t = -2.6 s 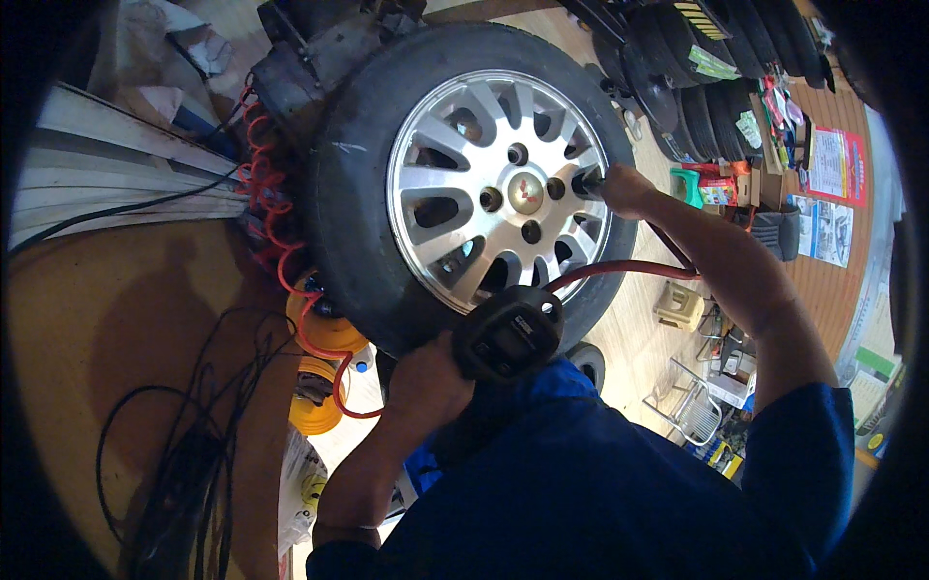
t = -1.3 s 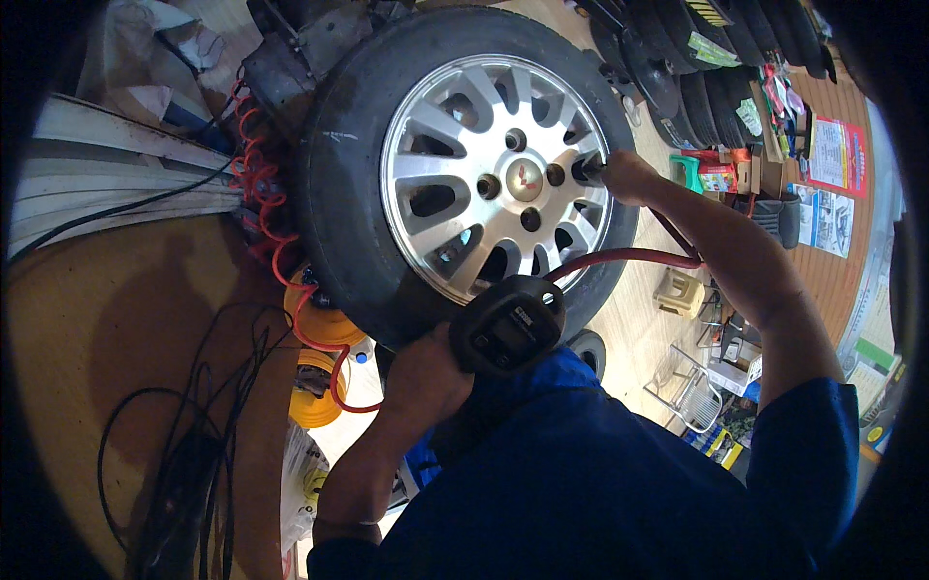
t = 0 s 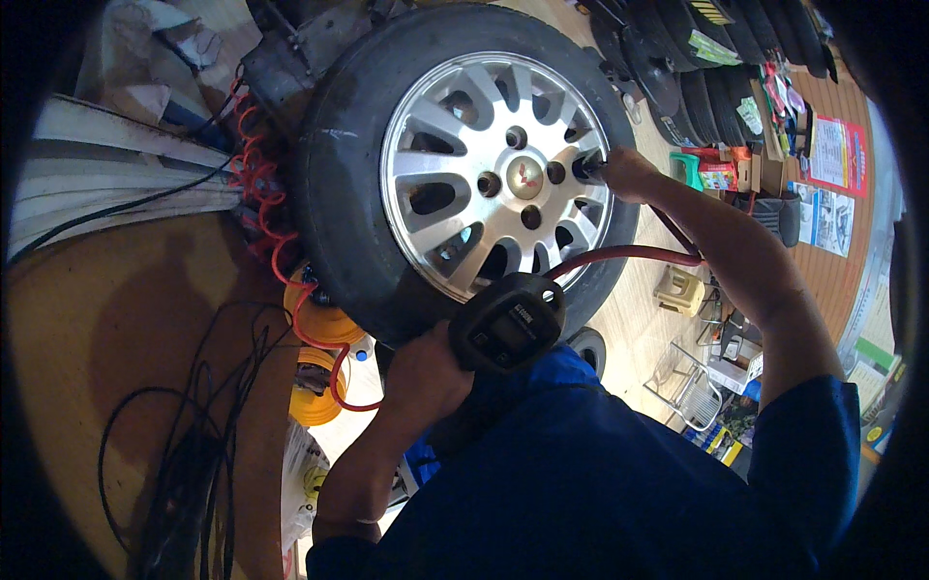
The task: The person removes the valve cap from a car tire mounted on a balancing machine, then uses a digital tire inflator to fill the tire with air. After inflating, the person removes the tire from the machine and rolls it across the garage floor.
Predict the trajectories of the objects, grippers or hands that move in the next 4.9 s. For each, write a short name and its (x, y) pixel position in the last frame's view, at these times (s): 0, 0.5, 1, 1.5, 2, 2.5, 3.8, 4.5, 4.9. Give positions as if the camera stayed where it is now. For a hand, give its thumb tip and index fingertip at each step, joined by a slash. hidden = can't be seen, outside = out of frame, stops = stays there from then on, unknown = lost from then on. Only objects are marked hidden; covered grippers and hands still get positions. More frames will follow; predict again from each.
digital tire inflator with red hose: (508, 322) (508, 322) (509, 321) (508, 321) (492, 298) (477, 276) (476, 282) (470, 288) (463, 299)
left hand: (468, 355)/(454, 341) (469, 355)/(453, 342) (469, 355)/(451, 342) (469, 355)/(452, 339) (469, 351)/(455, 328) (465, 338)/(446, 305) (460, 347)/(443, 320) (453, 346)/(442, 318) (448, 357)/(440, 335)
right hand: (609, 173)/(614, 174) (615, 175)/(616, 177) (609, 175)/(616, 175) (612, 176)/(611, 175) (616, 176)/(616, 173) (590, 178)/(603, 168) (599, 169)/(605, 165) stops

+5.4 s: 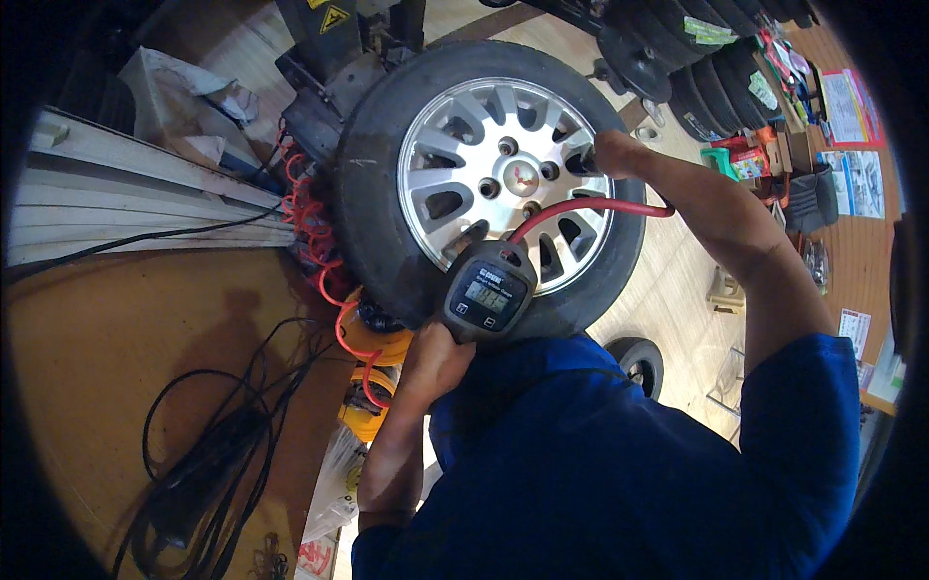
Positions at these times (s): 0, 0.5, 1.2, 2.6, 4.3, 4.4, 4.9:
digital tire inflator with red hose: (488, 291) (488, 292) (489, 288) (502, 311) (497, 301) stops
left hand: (469, 339)/(464, 323) (471, 340)/(465, 318) (476, 341)/(469, 323) (490, 360)/(485, 333) (483, 345)/(479, 320) stops

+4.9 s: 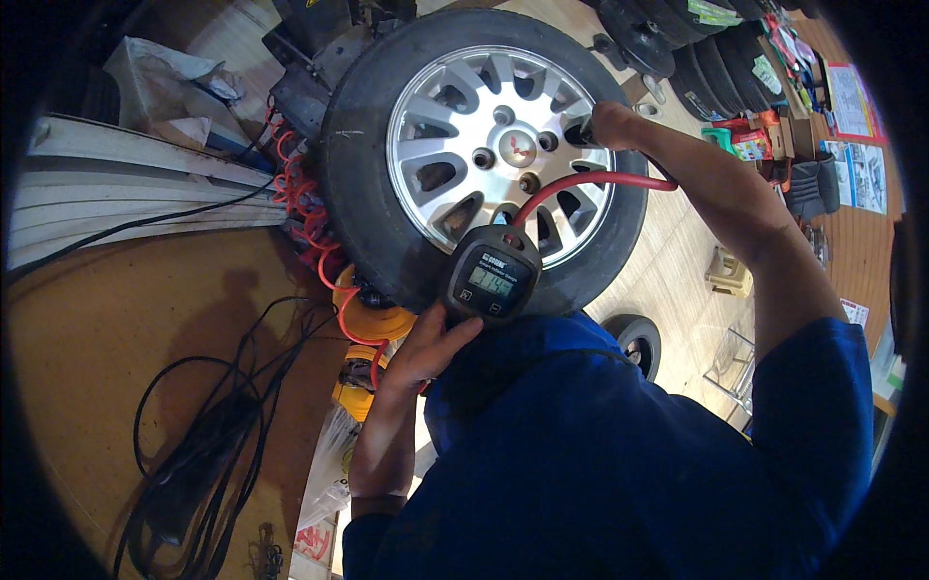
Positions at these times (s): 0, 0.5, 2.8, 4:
digital tire inflator with red hose: (492, 275) (487, 299) hidden hidden
left hand: (478, 320)/(475, 291) (465, 333)/(453, 286) (383, 138)/(336, 140) (414, 296)/(380, 326)
right hand: (608, 135)/(612, 137) (599, 123)/(599, 117) (420, 14)/outside (660, 136)/(649, 125)

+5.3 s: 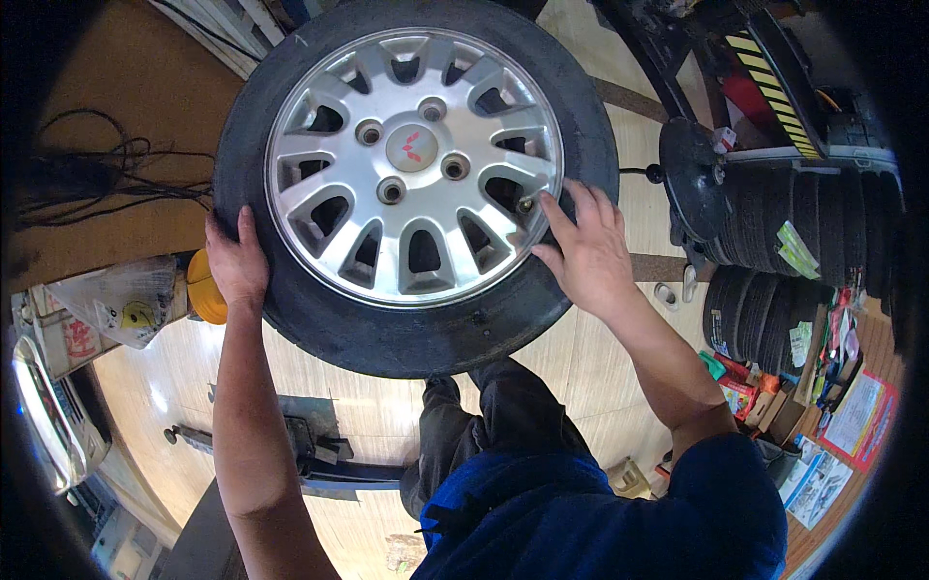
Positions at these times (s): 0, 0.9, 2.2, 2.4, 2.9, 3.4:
left hand: (245, 207)/(211, 211) (230, 213)/(201, 215) (175, 228)/(172, 226) (183, 231)/(175, 223) (209, 225)/(189, 223) (255, 260)/(231, 251)
right hand: (533, 255)/(539, 200) (595, 273)/(611, 243) (514, 201)/(513, 198) (516, 201)/(516, 200) (571, 215)/(567, 212) (525, 192)/(522, 183)

